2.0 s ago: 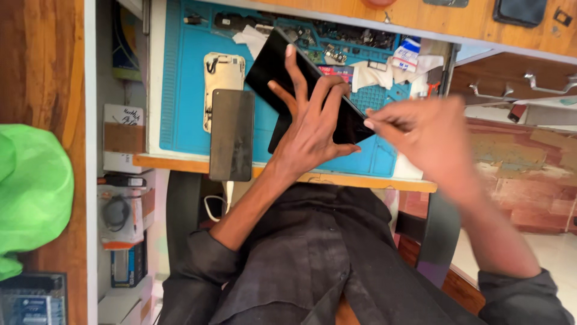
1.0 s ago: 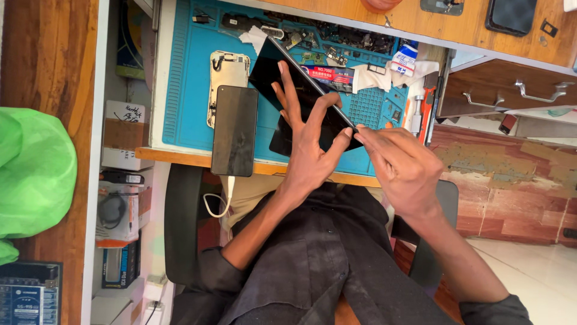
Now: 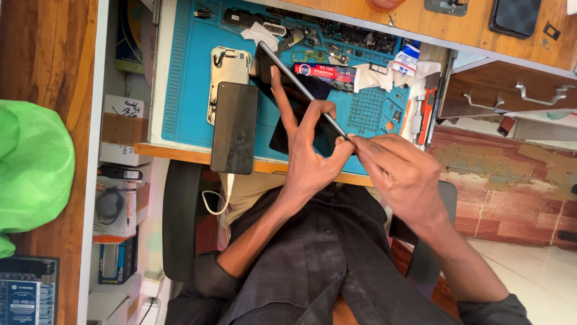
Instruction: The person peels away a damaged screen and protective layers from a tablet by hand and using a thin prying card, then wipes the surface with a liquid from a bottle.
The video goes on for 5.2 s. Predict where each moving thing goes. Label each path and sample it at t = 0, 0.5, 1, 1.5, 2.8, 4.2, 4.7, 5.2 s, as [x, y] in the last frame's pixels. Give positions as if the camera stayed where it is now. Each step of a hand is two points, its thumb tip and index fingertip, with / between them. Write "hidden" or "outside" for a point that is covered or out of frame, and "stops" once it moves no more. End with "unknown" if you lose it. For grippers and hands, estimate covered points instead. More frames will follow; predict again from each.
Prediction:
black tablet with cracked screen: [302, 101] [314, 92] [315, 87] [313, 86] [307, 89] [288, 101] stops
small thin prying card: [348, 138] [386, 124] [387, 123] [371, 110] hidden [334, 129] stops
left hand: [344, 138]/[333, 117] [364, 148]/[347, 95] [363, 145]/[354, 89] [361, 149]/[354, 89] [362, 140]/[349, 91] [328, 127]/[295, 79] [325, 132]/[295, 85] [326, 119]/[298, 83]
right hand: [361, 151]/[356, 136] [394, 131]/[398, 120] [389, 129]/[397, 119] [374, 116]/[378, 104] [358, 120]/[358, 113] [342, 137]/[337, 123] [340, 143]/[334, 127] [338, 139]/[335, 129]

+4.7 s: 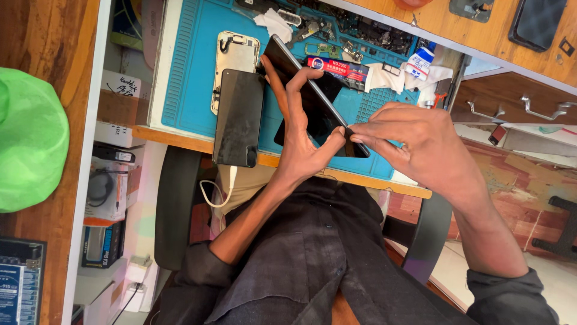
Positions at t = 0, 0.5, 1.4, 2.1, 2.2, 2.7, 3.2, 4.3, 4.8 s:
black tablet with cracked screen: [305, 96] [306, 95] [326, 92] stops
small thin prying card: [349, 133] [350, 130] [378, 122] [380, 118] [381, 118] [383, 115] [381, 110] [380, 113] [378, 119]
left hand: [341, 130]/[317, 79] [343, 116]/[320, 77] [355, 69]/[314, 27] [366, 72]/[325, 33] [366, 73]/[324, 33] [362, 70]/[318, 30] [367, 66]/[328, 32] [369, 70]/[326, 23] [362, 77]/[321, 40]
right hand: [359, 143]/[354, 126] [358, 139]/[356, 128] [387, 129]/[387, 119] [384, 123]/[387, 117] [384, 121]/[386, 114] [385, 121]/[392, 111] [385, 112]/[390, 107] [400, 115]/[387, 107] [400, 123]/[390, 114]

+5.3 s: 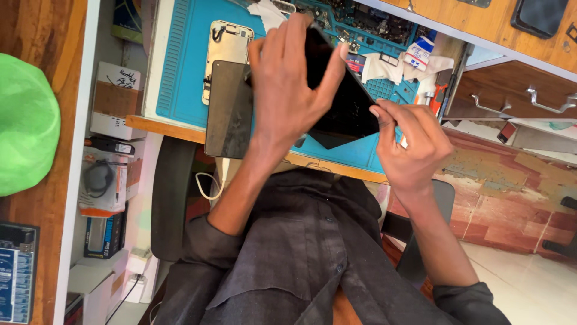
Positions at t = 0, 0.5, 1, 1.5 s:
black tablet with cracked screen: [317, 83] [322, 84] [326, 82] [329, 86]
left hand: [342, 49]/[312, 25] [336, 30]/[312, 36] [357, 41]/[336, 46] [340, 28]/[321, 30]
right hand: [377, 108]/[383, 101] [384, 94]/[383, 90] [396, 95]/[390, 87] [390, 92]/[385, 83]

